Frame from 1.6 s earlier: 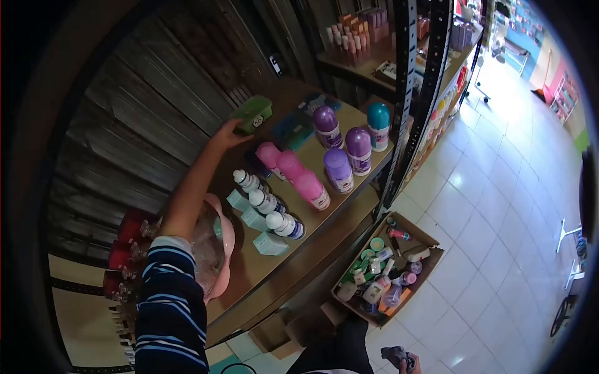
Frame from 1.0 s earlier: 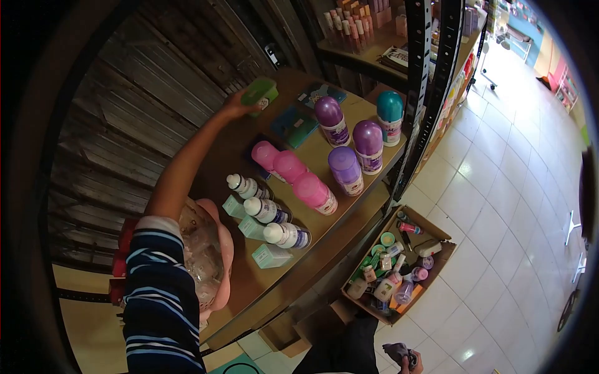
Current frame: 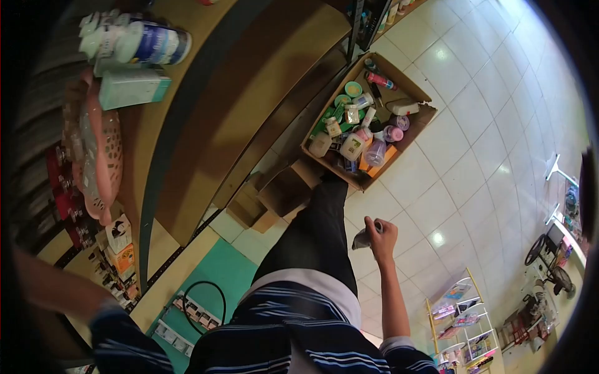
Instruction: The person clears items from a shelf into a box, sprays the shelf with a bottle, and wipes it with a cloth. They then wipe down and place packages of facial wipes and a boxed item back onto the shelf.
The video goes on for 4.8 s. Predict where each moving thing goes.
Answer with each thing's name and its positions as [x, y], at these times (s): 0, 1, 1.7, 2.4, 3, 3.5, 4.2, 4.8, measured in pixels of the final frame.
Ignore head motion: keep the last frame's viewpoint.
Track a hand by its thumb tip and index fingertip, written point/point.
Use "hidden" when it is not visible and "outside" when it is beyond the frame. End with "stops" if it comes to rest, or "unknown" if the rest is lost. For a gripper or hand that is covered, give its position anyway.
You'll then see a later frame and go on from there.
white tub with green label: [352, 147] [347, 156] [180, 344] [163, 357] [148, 340] hidden hidden hidden
grey cloth: hidden [345, 184] [266, 362] [137, 364] [256, 364] [266, 358] [382, 257] [358, 248]

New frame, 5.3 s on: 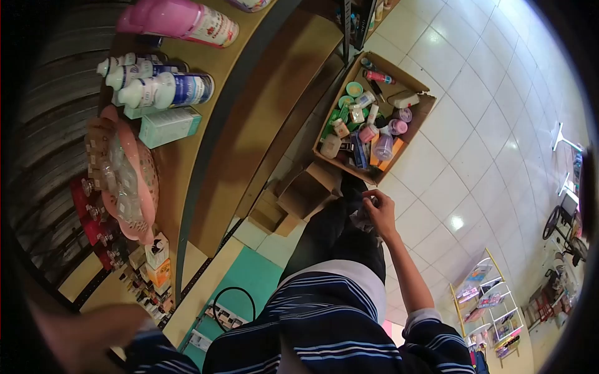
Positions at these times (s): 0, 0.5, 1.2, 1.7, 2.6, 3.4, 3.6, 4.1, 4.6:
white tub with orange label: [330, 147] [330, 147] [336, 166] [290, 281] [234, 307] [252, 279] [92, 169] outside outside
grey cloth: [363, 219] [344, 184] [341, 188] [339, 323] [249, 352] [298, 338] [298, 359] [348, 278] [364, 252]
right hand: [366, 200]/[366, 195] [337, 163]/[344, 160] [340, 178]/[338, 178] [306, 308]/[300, 288] [241, 354]/[225, 347] [304, 332]/[274, 274] [315, 371]/[268, 307] [372, 245]/[348, 229] [378, 221]/[362, 214]

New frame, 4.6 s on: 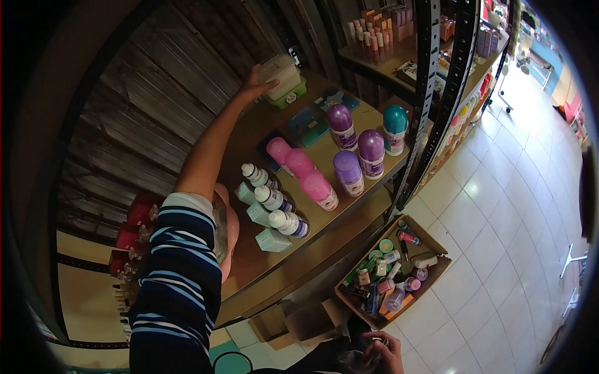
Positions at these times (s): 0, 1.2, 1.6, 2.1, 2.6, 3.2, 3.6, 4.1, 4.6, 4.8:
white tub with orange label: [278, 72] hidden hidden [255, 83] stops
purple slime cup: [396, 299] [397, 299] [385, 305] outside outside [174, 373] outside outside outside outside
grey cloth: [360, 358] [375, 304] [380, 322] outside outside outside outside outside outside outside
left hand: [282, 84]/[259, 63] [296, 347]/[299, 336] [307, 350]/[306, 338] outside outside/[188, 369] outside/[171, 371] outside outside outside outside
right hand: [376, 340]/[366, 336] [393, 295]/[395, 311] [381, 314]/[394, 305] outside outside outside outside outside outside outside

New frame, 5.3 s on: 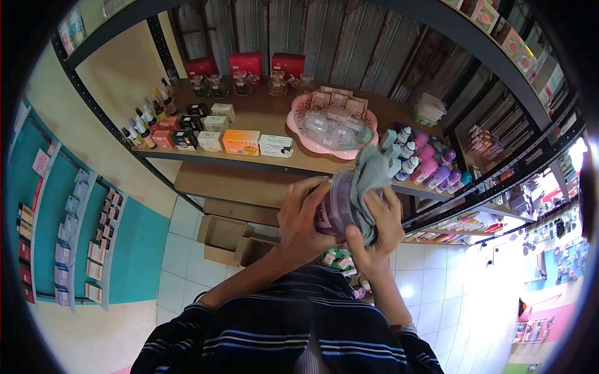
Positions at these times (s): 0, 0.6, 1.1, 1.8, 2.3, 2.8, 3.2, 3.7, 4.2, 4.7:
purple slime cup: [339, 204] [351, 232] [338, 213] [369, 233] [364, 219] [369, 195] [343, 192] [332, 228] [359, 233] [408, 97]
grey cloth: [370, 187] [376, 203] [372, 223] [427, 204] [404, 217] [403, 223] [374, 218] [331, 267] [351, 281] [301, 241]
left hand: [349, 223]/[330, 184] [354, 252]/[347, 208] [342, 237]/[325, 195] [369, 269]/[364, 207] [369, 257]/[343, 196] [357, 230]/[333, 174] [329, 208]/[335, 190] [309, 221]/[345, 234] [344, 274]/[348, 239] [296, 232]/[304, 216]
right hand: [347, 226]/[362, 198] [376, 210]/[367, 197] [381, 202]/[365, 204] [451, 190]/[441, 186] [393, 236]/[389, 221] [386, 224]/[382, 202] [356, 259]/[350, 223] [375, 271]/[365, 268] [365, 254]/[364, 206] [417, 107]/[410, 80]

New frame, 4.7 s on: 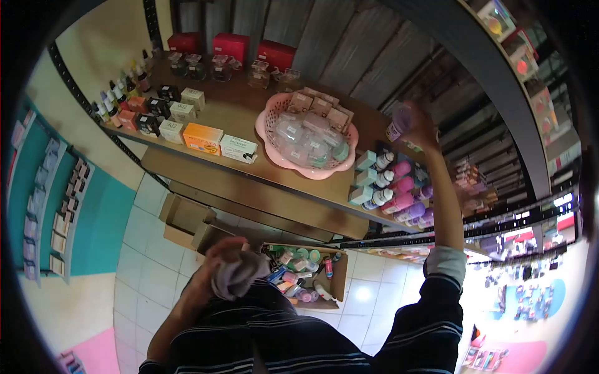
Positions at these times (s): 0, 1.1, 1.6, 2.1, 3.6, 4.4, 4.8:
grey cloth: [240, 273] [228, 242] [221, 243] [210, 250] [200, 354] [219, 334] [239, 276]
left hand: [235, 265]/[248, 244] [218, 222]/[223, 216] [206, 223]/[214, 216] [195, 232]/[205, 225] [106, 264]/[103, 249] [173, 290]/[171, 287] [183, 232]/[174, 234]
right hand: [407, 136]/[408, 104] [406, 128]/[396, 102] [401, 115]/[394, 102] [401, 119]/[399, 96] [197, 343]/[209, 350] [210, 327]/[212, 328] [236, 263]/[241, 264]

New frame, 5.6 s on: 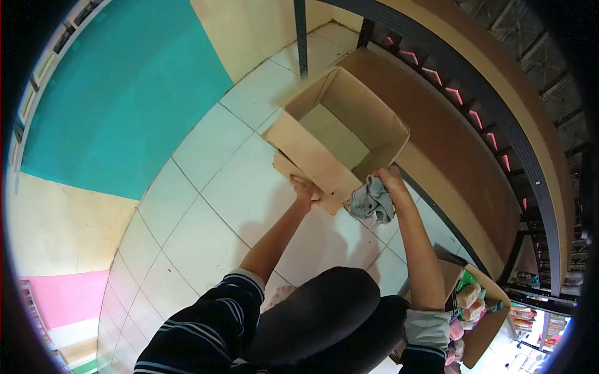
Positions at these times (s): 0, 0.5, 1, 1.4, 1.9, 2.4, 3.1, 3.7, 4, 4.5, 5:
grey cloth: [372, 201] [366, 208] [418, 256] [425, 280] [436, 322] [452, 338] hidden hidden hidden hidden hidden
empty cardboard box with open bottom: [339, 134] [334, 152] [242, 152] [207, 129] [223, 96] [251, 78] stops
empty brown cardboard box: [304, 180] [313, 180] [267, 180] [228, 151] [249, 125] [247, 119] stops
left hand: [317, 178]/[292, 175] [308, 178]/[305, 179] [232, 182]/[235, 182] [226, 146]/[229, 145] [198, 118]/[202, 123] [277, 130]/[257, 118] unknown
right hand: [375, 169]/[369, 175] [370, 178]/[374, 178] [419, 218]/[415, 220] [438, 251]/[436, 253] [455, 300]/[451, 300] [479, 322]/[477, 315] unknown

